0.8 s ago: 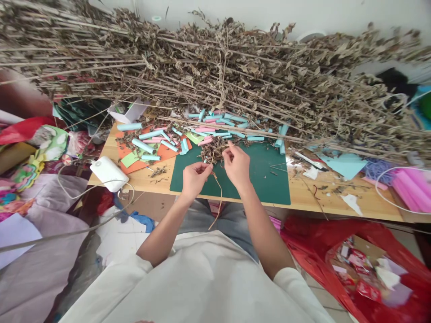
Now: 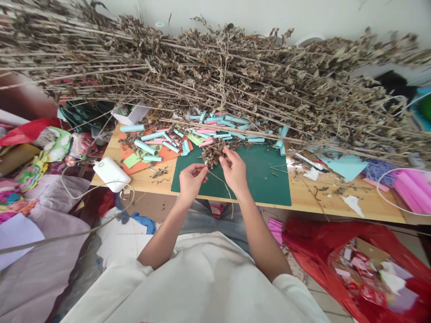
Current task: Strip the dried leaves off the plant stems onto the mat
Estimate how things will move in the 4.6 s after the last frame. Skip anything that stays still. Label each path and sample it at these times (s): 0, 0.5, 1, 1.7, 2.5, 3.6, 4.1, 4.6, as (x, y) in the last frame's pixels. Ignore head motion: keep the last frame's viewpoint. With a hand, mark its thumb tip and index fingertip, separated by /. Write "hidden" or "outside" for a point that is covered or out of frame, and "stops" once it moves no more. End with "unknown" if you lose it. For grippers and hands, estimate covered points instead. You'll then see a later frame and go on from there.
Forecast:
thin dried twig: (226, 187) (237, 201) hidden hidden hidden hidden hidden hidden
small bunch of long dried stems: hidden (263, 135) (263, 135) (259, 134) (261, 131) (249, 132) (247, 129) (245, 138)
left hand: (208, 167)/(207, 168) (227, 179)/(225, 182) (221, 178)/(223, 181) (206, 179)/(209, 179) (208, 180)/(211, 179) (219, 137)/(219, 138) (212, 129)/(215, 128) (207, 141)/(208, 136)
right hand: (221, 158)/(221, 150) (249, 208)/(246, 210) (274, 234)/(276, 241) (279, 139)/(272, 138) (286, 135)/(281, 129) (263, 135)/(256, 129) (258, 138)/(256, 122) (271, 147)/(268, 139)

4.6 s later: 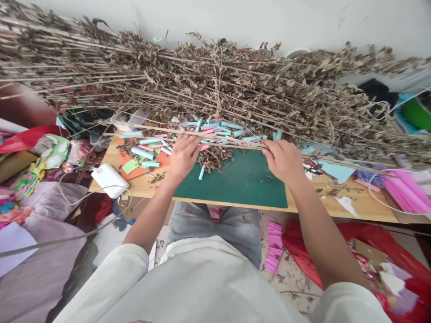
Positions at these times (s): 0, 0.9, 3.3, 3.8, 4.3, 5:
small bunch of long dried stems: (239, 143) (235, 157) (285, 202) (287, 201) (282, 187) (216, 159)
left hand: (203, 146)/(204, 141) (134, 148)/(146, 142) (218, 157)/(215, 154) (215, 150)/(212, 150) (206, 153)/(208, 147) (199, 153)/(202, 157)
right hand: (265, 150)/(262, 143) (237, 161)/(234, 152) unknown

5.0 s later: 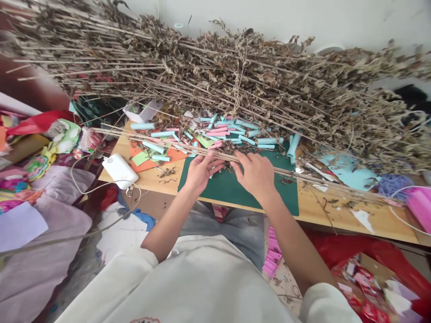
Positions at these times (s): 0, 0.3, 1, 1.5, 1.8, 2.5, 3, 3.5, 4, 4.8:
small bunch of long dried stems: (232, 159) (227, 157) (225, 160) (223, 159) (219, 156) (216, 155) (219, 148) (215, 144) (215, 139) (216, 143)
left hand: (214, 151)/(216, 155) (212, 149)/(213, 151) (205, 150)/(203, 153) (204, 149)/(202, 153) (204, 148)/(202, 152) (196, 144)/(193, 149) (193, 136)/(191, 143) (192, 138)/(190, 143) (191, 136)/(190, 140) (194, 141)/(193, 143)
right hand: (235, 163)/(236, 154) (225, 158)/(226, 147) (234, 146)/(228, 145) (226, 153)/(224, 159) (222, 155)/(220, 159) (249, 141)/(245, 144) (239, 153)/(248, 157) (238, 151)/(236, 150) (233, 161)/(226, 156) (238, 146)/(233, 149)

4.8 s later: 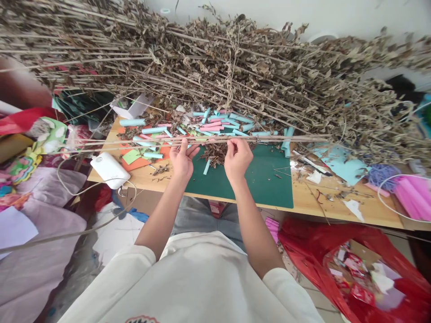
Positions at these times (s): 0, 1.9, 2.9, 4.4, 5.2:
small bunch of long dried stems: (209, 139) (206, 141) (205, 138) (203, 132) (203, 131)
left hand: (186, 137)/(186, 139) (189, 136)/(187, 138) (186, 131)/(182, 137) (167, 128)/(166, 135) (164, 130)/(163, 138)
right hand: (231, 141)/(227, 144) (239, 127)/(234, 130) (238, 151)/(236, 153) (247, 142)/(254, 138) (245, 143)/(241, 145)

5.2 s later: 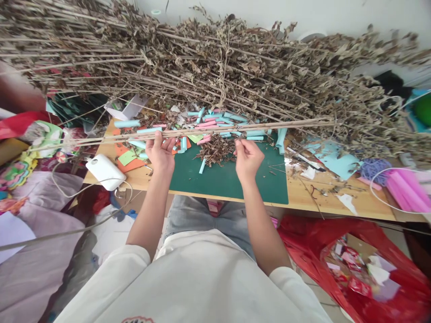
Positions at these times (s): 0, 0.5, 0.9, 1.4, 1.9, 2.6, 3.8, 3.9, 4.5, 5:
small bunch of long dried stems: (197, 131) (193, 131) (197, 141) (217, 165) (281, 229) hidden hidden hidden hidden hidden
thin light blue paper tube: (203, 166) (203, 166) (203, 166) (203, 166) (203, 166) (203, 166) (195, 155) stops
left hand: (158, 130)/(158, 138) (158, 128)/(158, 132) (190, 133)/(187, 136) (242, 183)/(240, 181) (282, 251)/(282, 247) (251, 224)/(256, 223) (195, 158)/(196, 152) (202, 156)/(203, 151) (217, 147)/(219, 146) (196, 160)/(198, 152)
right hand: (239, 142)/(234, 143) (248, 157)/(245, 151) (258, 173)/(263, 159) (271, 233)/(270, 226) (280, 282)/(278, 285) (266, 294)/(277, 310) (235, 149)/(230, 148) (233, 149)/(229, 147) (229, 149)/(225, 147) (224, 158)/(227, 147)

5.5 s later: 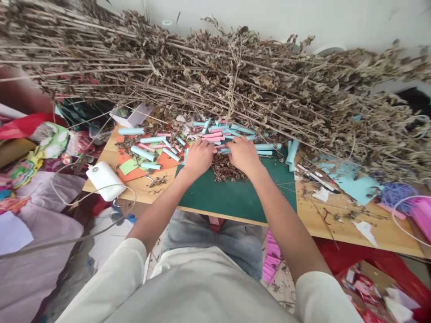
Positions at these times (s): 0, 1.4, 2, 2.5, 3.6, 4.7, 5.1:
small pile of dried leaves: (227, 167) (231, 169) (231, 169) (231, 169) (231, 169) (230, 155) (237, 157)
thin light blue paper tube: (202, 169) (202, 169) (202, 169) (202, 169) (179, 166) (185, 158) (187, 156)
pink paper tube: (221, 151) (234, 136) (307, 156) (304, 159) stops
light blue paper tube: (229, 153) (229, 153) (229, 153) (226, 154) (233, 145) (233, 140) (233, 140)
left hand: (211, 152)/(214, 148) (226, 145)/(232, 139) (210, 144)/(211, 143) (205, 162)/(201, 156) (181, 161)/(183, 154) (193, 144)/(193, 133) (228, 172)/(230, 158)
right hand: (230, 151)/(227, 148) (235, 141)/(232, 135) (311, 161)/(311, 156) (233, 153)/(229, 151) (244, 145)/(241, 146) (222, 163)/(222, 150) (264, 157)/(259, 153)

